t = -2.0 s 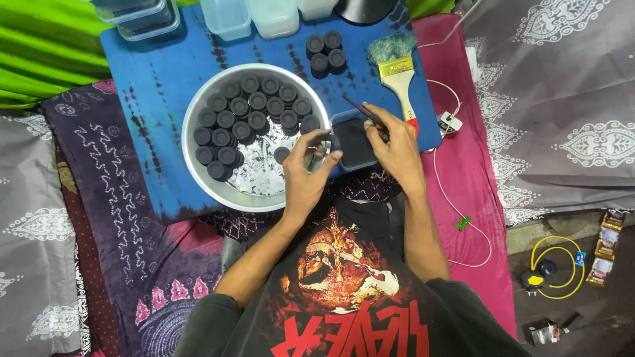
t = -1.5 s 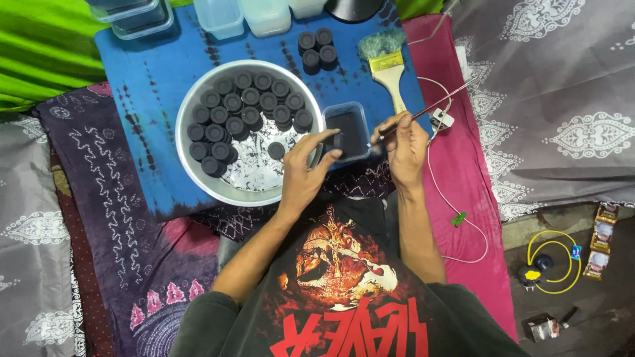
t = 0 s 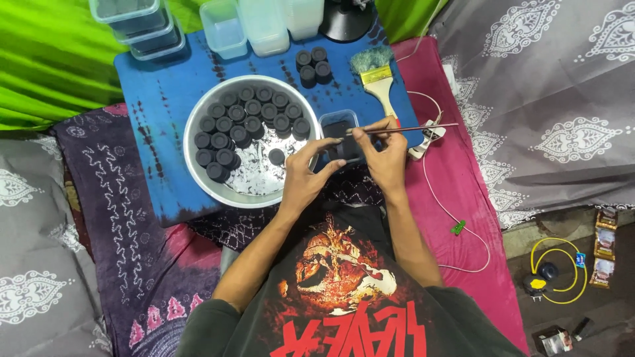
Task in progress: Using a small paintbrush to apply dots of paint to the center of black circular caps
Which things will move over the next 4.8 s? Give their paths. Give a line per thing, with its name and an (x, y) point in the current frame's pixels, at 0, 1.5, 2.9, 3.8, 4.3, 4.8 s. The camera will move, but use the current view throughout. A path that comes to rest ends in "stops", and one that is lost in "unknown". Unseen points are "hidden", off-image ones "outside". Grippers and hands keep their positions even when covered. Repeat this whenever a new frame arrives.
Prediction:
thin dark red paintbrush: (400, 130) (400, 131) (400, 130) (385, 136) (394, 133) (396, 133)

